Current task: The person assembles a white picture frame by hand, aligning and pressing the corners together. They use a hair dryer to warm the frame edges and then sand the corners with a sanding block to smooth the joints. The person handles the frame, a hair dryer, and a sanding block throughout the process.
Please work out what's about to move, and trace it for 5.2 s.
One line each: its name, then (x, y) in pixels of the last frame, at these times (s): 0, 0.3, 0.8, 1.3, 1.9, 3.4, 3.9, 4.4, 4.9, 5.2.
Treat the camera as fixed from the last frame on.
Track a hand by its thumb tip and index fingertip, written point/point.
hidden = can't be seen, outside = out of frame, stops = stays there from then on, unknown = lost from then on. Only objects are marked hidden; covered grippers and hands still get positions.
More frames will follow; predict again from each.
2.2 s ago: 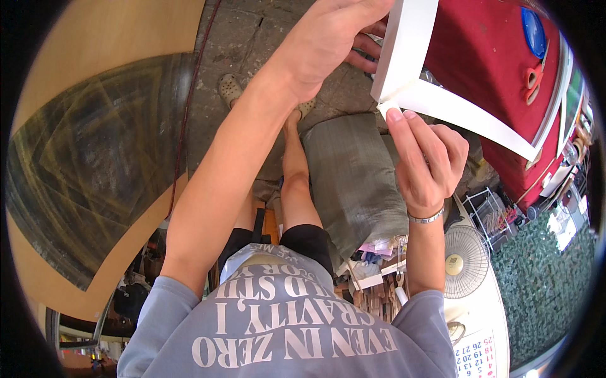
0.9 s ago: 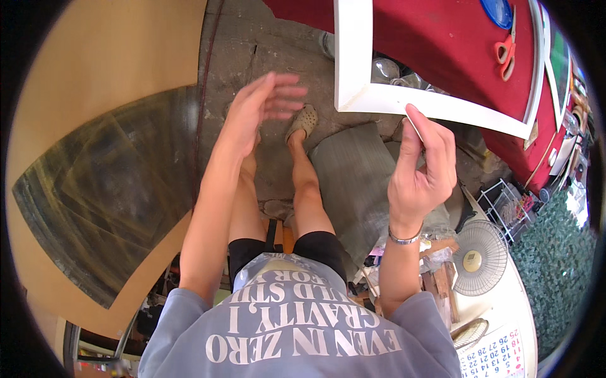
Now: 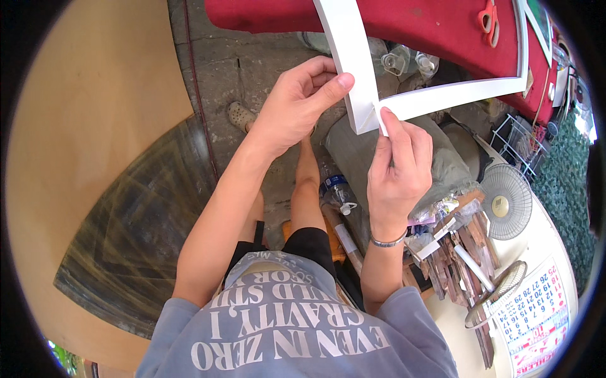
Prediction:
white picture frame: (398, 99) (395, 101) (394, 105) (409, 101) (409, 101) outside outside hidden hidden hidden
small white card scraper: (382, 119) (374, 129) (363, 145) (338, 175) (394, 184) hidden hidden hidden hidden hidden
left hand: (349, 73)/(355, 75) (354, 76)/(356, 74) (355, 77)/(358, 76) (305, 86)/(316, 88) (171, 185)/(175, 188) unknown
right hand: (387, 133)/(385, 109) (382, 144)/(376, 116) (369, 158)/(364, 132) (344, 186)/(342, 175) (393, 185)/(392, 180) (452, 117)/(443, 107) (471, 127)/(468, 115) (554, 147)/(554, 136) unknown

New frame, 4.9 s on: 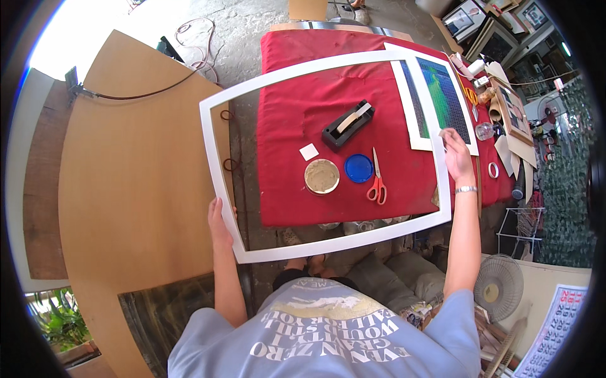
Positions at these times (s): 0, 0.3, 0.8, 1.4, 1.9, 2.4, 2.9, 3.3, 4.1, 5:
white picture frame: (324, 153) (315, 150) (315, 141) (314, 148) (317, 142) stops
small white card scraper: (442, 133) (409, 98) (361, 66) (340, 75) (349, 68) (388, 123) (353, 6) (286, 218) (254, 201) (203, 181)
left hand: (218, 199)/(221, 196) (234, 221)/(238, 218) (283, 236)/(282, 232) (307, 236)/(304, 234) (307, 231)/(302, 233) (283, 241)/(280, 240) (276, 256)/(283, 253) (245, 310)/(263, 297) (235, 228)/(246, 225) (201, 189)/(204, 192)
right hand: (446, 136)/(442, 132) (411, 94)/(407, 94) (362, 65)/(359, 66) (342, 72)/(340, 74) (350, 65)/(346, 66) (394, 120)/(390, 121) (347, 17)/(344, 10) (292, 218)/(290, 219) (258, 202)/(254, 200) (201, 167)/(209, 153)

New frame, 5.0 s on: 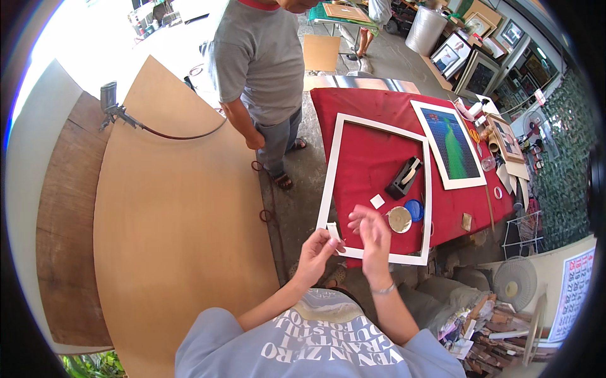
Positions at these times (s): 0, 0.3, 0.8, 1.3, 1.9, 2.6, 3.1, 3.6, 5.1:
small white card scraper: (333, 232) (293, 225) (269, 212) (322, 199) (323, 202) (352, 222) (410, 245) (433, 291) (412, 271)
left hand: (333, 239)/(335, 242) (291, 231)/(296, 236) (268, 218)/(272, 222) (317, 205)/(320, 211) (318, 207)/(321, 213) (348, 226)/(349, 232) (407, 251)/(406, 254) (432, 294)/(432, 294) (337, 352)/(338, 353)
right hand: (363, 219)/(357, 207) (364, 89)/(375, 74) unknown

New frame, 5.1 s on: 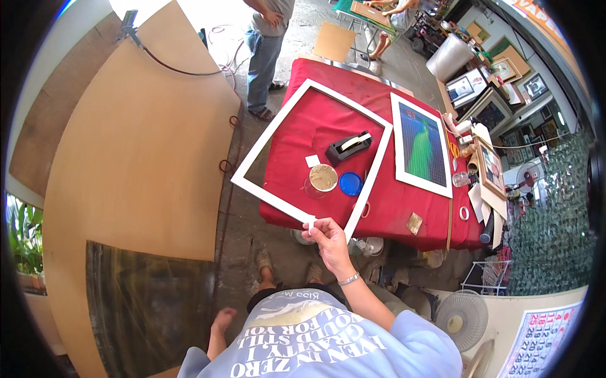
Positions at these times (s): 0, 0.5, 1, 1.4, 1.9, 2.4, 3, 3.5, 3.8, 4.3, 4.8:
small white card scraper: (312, 225) (359, 244) (389, 237) (379, 244) (378, 242) (379, 237) (360, 235) (354, 240) (352, 245) (371, 246) (383, 247)
left hand: (236, 313)/(238, 315) (271, 298)/(271, 298) (279, 310)/(279, 312) (282, 298)/(283, 299) (285, 324)/(284, 326) (277, 307)/(276, 309) (272, 272)/(272, 274) (264, 289)/(264, 291) (262, 267)/(264, 266) (269, 297)/(267, 299) (280, 301)/(278, 304)
right hand: (313, 230)/(314, 226) (361, 250)/(359, 244) (391, 242)/(388, 239) (382, 249)/(378, 246) (380, 247)/(378, 243) (381, 242)/(379, 239) (365, 234)/(363, 231) (358, 240)/(356, 239) (356, 247)/(355, 245) (373, 251)/(371, 249) (385, 252)/(383, 250)

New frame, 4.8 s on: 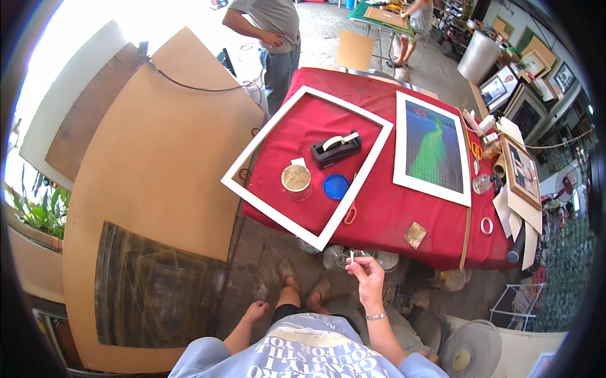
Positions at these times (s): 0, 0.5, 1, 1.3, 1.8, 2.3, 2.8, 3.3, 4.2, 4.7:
white picture frame: (311, 164) (311, 164) (311, 164) (311, 164) (311, 164) (311, 164) (311, 164) (311, 164) (346, 235) (347, 235)
small white card scraper: (352, 256) (359, 260) (353, 253) (357, 254) (359, 256) (353, 250) (346, 256) (334, 247) (331, 248) (329, 248)
left hand: (268, 304)/(268, 307) (276, 300)/(275, 302) (273, 302)/(273, 304) (274, 299)/(275, 300) (277, 298)/(278, 299) (268, 343)/(267, 344) (261, 373)/(262, 376) (254, 372)/(253, 376) (300, 234)/(306, 233) (300, 234)/(306, 232)
right hand: (353, 263)/(353, 260) (360, 265)/(360, 263) (355, 259)/(354, 256) (358, 259)/(358, 257) (359, 262)/(359, 260) (354, 255)/(355, 253) (346, 263)/(348, 255) (339, 251)/(336, 244) (342, 253)/(327, 245) (340, 253)/(326, 246)

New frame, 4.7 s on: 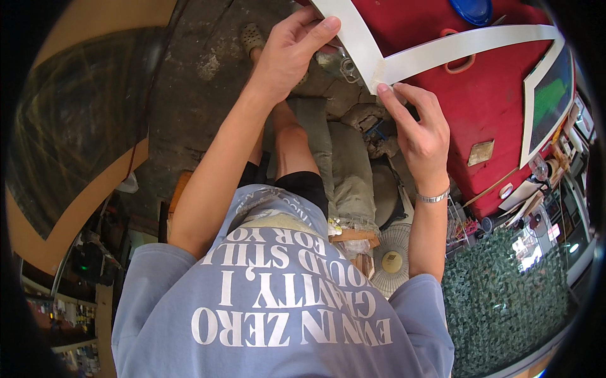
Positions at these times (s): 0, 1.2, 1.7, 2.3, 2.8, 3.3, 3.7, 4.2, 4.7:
white picture frame: (402, 61) (405, 60) (404, 60) (403, 59) (406, 58) (408, 57) (412, 55) (417, 53) hidden
small white card scraper: (383, 90) (387, 91) (388, 82) (386, 83) (391, 83) (392, 70) (397, 73) (424, 87) (442, 102)
left hand: (328, 19)/(340, 17) (338, 21)/(346, 14) stops
right hand: (398, 114)/(384, 86) (403, 116)/(386, 85) (407, 113)/(388, 79) (408, 112)/(386, 77) (415, 112)/(391, 74) (414, 105)/(393, 67) (410, 106)/(397, 69) (426, 108)/(431, 85) (450, 107)/(449, 102)

